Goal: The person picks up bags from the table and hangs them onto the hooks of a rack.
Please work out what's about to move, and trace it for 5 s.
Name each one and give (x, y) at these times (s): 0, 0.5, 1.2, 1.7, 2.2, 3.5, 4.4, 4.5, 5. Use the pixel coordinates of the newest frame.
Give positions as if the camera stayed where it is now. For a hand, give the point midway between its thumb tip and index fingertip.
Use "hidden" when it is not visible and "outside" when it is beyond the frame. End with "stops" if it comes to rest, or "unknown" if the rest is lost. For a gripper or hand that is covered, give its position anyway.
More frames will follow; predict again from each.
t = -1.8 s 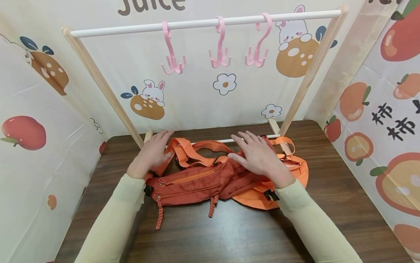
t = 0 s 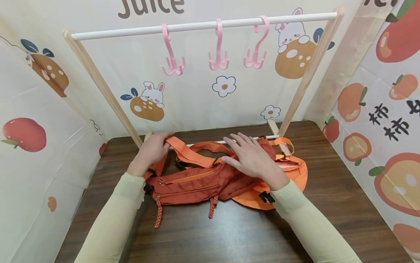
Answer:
rust-red waist bag with orange strap: (189, 184) (189, 184) (190, 185) (190, 187) (190, 187) (194, 183) (194, 166) (194, 165) (190, 164)
left hand: (172, 137) (170, 136) (175, 133) (180, 134) (175, 131) (166, 124) (164, 107) (163, 104) (157, 92)
right hand: (224, 148) (217, 147) (197, 145) (186, 139) (190, 139) (202, 116) (198, 102) (197, 100) (193, 88)

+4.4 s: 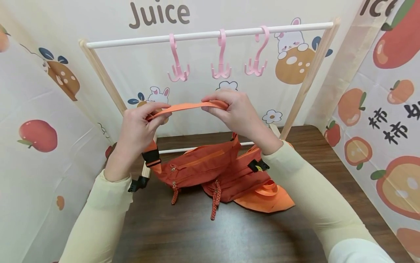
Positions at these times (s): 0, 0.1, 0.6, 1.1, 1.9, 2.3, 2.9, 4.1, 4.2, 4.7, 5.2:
rust-red waist bag with orange strap: (197, 165) (197, 164) (194, 162) (192, 155) (188, 147) (188, 144) (189, 144) (190, 148) (189, 148) stops
left hand: (169, 110) (168, 107) (163, 96) (160, 84) (152, 68) (154, 62) (156, 66) (161, 82) (159, 84) (155, 101) (152, 112)
right hand: (202, 106) (201, 103) (197, 92) (195, 80) (190, 65) (190, 64) (191, 67) (194, 81) (194, 84) (201, 102) (202, 110)

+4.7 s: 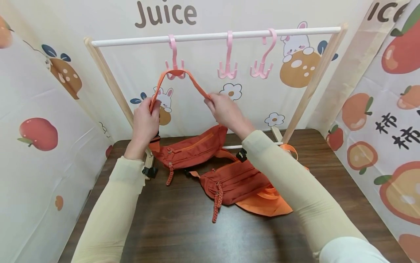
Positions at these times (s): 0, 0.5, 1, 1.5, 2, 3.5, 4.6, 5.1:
left hand: (158, 101) (155, 112) (156, 120) (150, 121) (146, 121) (184, 139) (208, 166) (208, 162)
right hand: (205, 103) (206, 112) (208, 116) (214, 120) (217, 127) (223, 146) (224, 156) (225, 160)

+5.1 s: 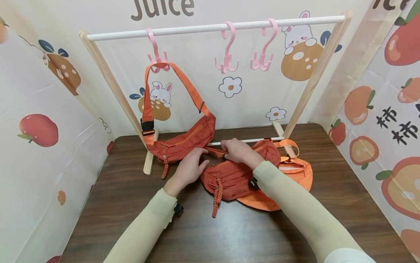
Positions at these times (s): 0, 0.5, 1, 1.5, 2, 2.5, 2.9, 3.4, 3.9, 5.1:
left hand: (208, 157) (208, 154) (210, 154) (210, 157) (210, 155) (207, 149) (203, 142) (199, 135) (197, 135) (199, 120)
right hand: (225, 155) (228, 154) (231, 150) (234, 146) (237, 138) (237, 132) (235, 130) (237, 128) (241, 125) (234, 113)

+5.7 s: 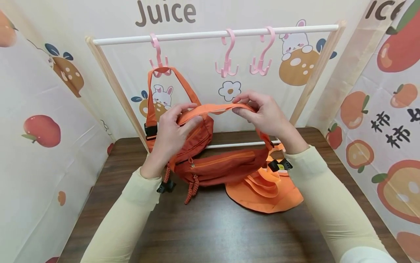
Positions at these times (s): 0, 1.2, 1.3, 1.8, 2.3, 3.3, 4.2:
rust-red waist bag with orange strap: (222, 167) (221, 151) (221, 151) (222, 152) (227, 146) (228, 137) (227, 137)
left hand: (199, 111) (212, 93) (216, 94) (216, 92) (211, 84) (214, 65) (212, 71)
right hand: (233, 107) (223, 97) (223, 98) (224, 96) (232, 81) (243, 54) (239, 62)

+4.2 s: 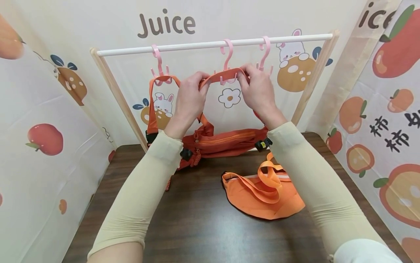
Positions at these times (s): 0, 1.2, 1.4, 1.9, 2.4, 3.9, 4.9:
left hand: (211, 79) (204, 84) (202, 86) (201, 92) (200, 98) (206, 109) (199, 120)
right hand: (238, 70) (227, 78) (227, 80) (227, 84) (228, 87) (236, 92) (237, 113)

